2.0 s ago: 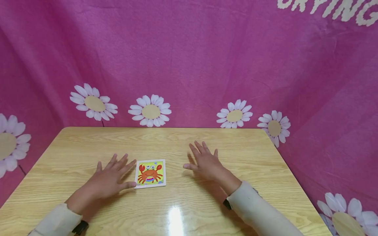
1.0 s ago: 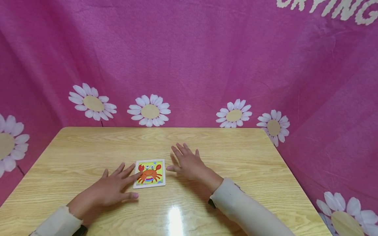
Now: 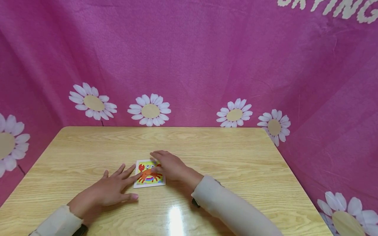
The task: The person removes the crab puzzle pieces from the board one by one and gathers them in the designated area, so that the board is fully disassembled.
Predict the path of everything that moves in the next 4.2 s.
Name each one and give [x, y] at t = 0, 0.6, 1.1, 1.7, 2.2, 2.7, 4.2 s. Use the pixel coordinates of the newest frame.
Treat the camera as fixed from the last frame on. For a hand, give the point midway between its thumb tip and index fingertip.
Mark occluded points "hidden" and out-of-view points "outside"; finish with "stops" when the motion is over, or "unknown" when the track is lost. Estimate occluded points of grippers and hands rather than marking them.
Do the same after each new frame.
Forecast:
right hand: [154, 160] [149, 162] [147, 164] [148, 164] [149, 163] stops

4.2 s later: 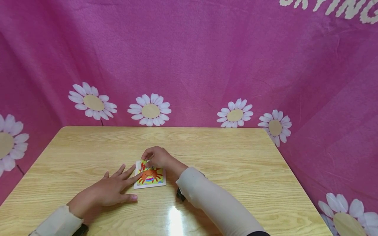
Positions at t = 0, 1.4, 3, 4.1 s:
puzzle piece with crab's left red claw: [144, 165] [143, 165] [153, 160] [172, 161]
right hand: [148, 161] [147, 161] [158, 155] [176, 155]

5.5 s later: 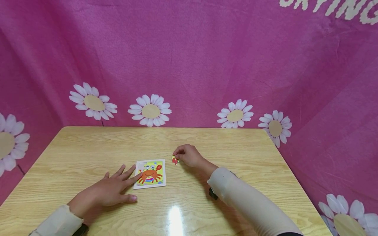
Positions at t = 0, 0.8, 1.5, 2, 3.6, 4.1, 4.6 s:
right hand: [178, 155] [172, 155] [160, 158] [155, 162] stops

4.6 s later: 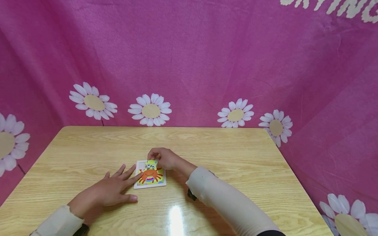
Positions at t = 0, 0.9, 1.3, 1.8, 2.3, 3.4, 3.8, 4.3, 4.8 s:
yellow puzzle piece with crab eyes: [151, 165] [151, 165] [151, 165] [151, 165] [151, 164] [177, 156] [185, 158] [187, 159] [189, 158]
right hand: [158, 162] [157, 161] [155, 159] [155, 159] [155, 159] [178, 151] [185, 153] [188, 154] [189, 154]

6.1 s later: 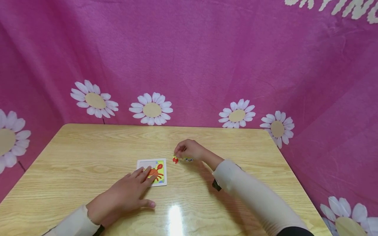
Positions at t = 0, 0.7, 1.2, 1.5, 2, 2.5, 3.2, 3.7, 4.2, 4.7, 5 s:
puzzle piece with right claw and blue bubble: [160, 165] [160, 165] [160, 164] [160, 163] [160, 163] [160, 163] [165, 160] [175, 158] [185, 157] [195, 156] [199, 156]
right hand: [179, 154] [161, 165] [162, 166] [162, 166] [161, 162] [162, 162] [167, 159] [177, 156] [186, 155] [196, 153] [200, 153]

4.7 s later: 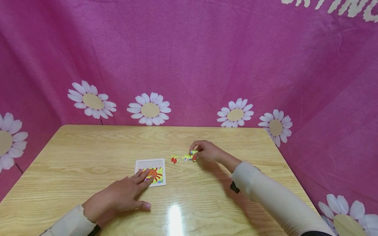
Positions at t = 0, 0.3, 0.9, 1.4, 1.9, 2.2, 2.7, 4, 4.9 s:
right hand: [195, 152] [199, 153] [200, 153] [200, 154] [201, 153] [201, 153] [201, 152] [190, 152] [167, 158]

